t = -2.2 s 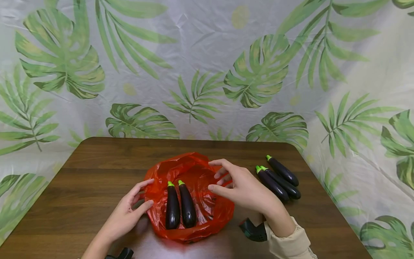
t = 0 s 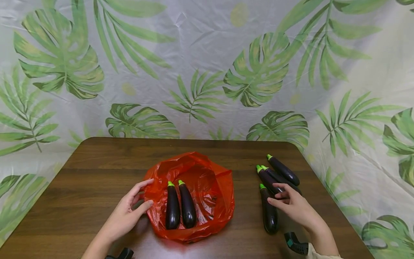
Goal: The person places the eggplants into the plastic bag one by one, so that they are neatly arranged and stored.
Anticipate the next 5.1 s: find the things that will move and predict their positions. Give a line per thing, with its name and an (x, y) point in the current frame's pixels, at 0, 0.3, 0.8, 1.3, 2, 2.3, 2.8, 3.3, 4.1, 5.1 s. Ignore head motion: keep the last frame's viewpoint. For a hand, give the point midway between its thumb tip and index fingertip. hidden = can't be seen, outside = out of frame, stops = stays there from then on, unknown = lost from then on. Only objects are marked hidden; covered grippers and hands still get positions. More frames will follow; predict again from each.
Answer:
dark purple eggplant with green stem: (269, 209) (269, 209) (269, 209) (269, 209) (269, 209) (269, 209) (269, 208) (268, 205) (264, 189) (245, 173)
right hand: (272, 190) (274, 192) (274, 195) (272, 197) (271, 199) (271, 199) (271, 199) (271, 195) (266, 179) (247, 164)

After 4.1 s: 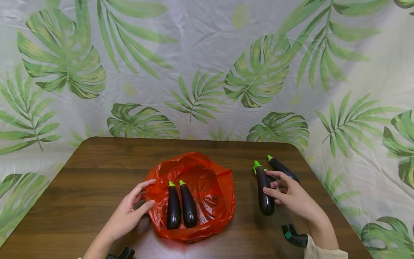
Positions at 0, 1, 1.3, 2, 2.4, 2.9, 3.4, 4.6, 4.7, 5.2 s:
dark purple eggplant with green stem: (265, 189) (246, 173) (239, 171) (217, 168) (203, 172) (190, 179) (184, 183) (196, 188) (197, 190) (197, 194)
right hand: (266, 180) (248, 164) (242, 162) (218, 160) (204, 163) (191, 170) (184, 175) (197, 181) (197, 182) (198, 186)

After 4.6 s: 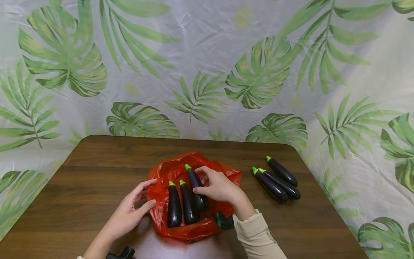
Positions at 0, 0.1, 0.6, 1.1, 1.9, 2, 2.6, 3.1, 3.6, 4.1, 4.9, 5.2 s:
dark purple eggplant with green stem: (197, 188) (198, 190) (198, 193) (198, 196) (197, 200) stops
right hand: (197, 180) (198, 181) (198, 186) (199, 188) (198, 192) (198, 192) (197, 186) (195, 180) (196, 175) (212, 166) (258, 163) (269, 169)

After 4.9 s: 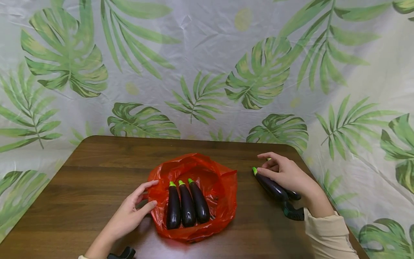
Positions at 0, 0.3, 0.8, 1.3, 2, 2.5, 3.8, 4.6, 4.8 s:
dark purple eggplant with green stem: (271, 186) (271, 186) (271, 186) (269, 184) (267, 185) (265, 185) (261, 185) stops
dark purple eggplant with green stem: (283, 187) (283, 187) (283, 187) (283, 187) (278, 186) (276, 187) stops
right hand: (258, 164) (269, 169) (276, 176) (275, 180) (272, 185) (270, 186) (265, 187) stops

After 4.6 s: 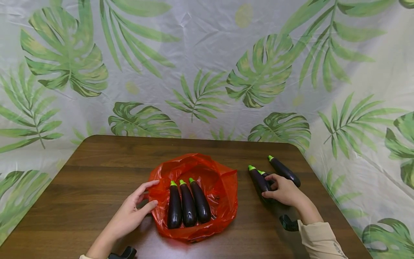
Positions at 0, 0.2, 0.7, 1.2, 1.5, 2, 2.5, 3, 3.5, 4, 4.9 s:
dark purple eggplant with green stem: (261, 184) (261, 184) (260, 183) (263, 175) (263, 167) (258, 158) (248, 150) (228, 150) (206, 157) (195, 165) (197, 179)
right hand: (266, 186) (266, 186) (266, 184) (267, 177) (267, 171) (263, 160) (253, 152) (234, 152) (212, 159) (199, 166) (200, 179)

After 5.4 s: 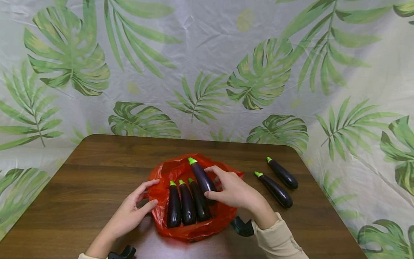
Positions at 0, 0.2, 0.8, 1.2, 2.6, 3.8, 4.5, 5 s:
dark purple eggplant with green stem: (204, 182) (206, 182) (204, 179) (200, 179) (209, 192) (210, 195) stops
right hand: (207, 181) (208, 182) (206, 179) (203, 179) (211, 191) (213, 194) (210, 189) (215, 182)

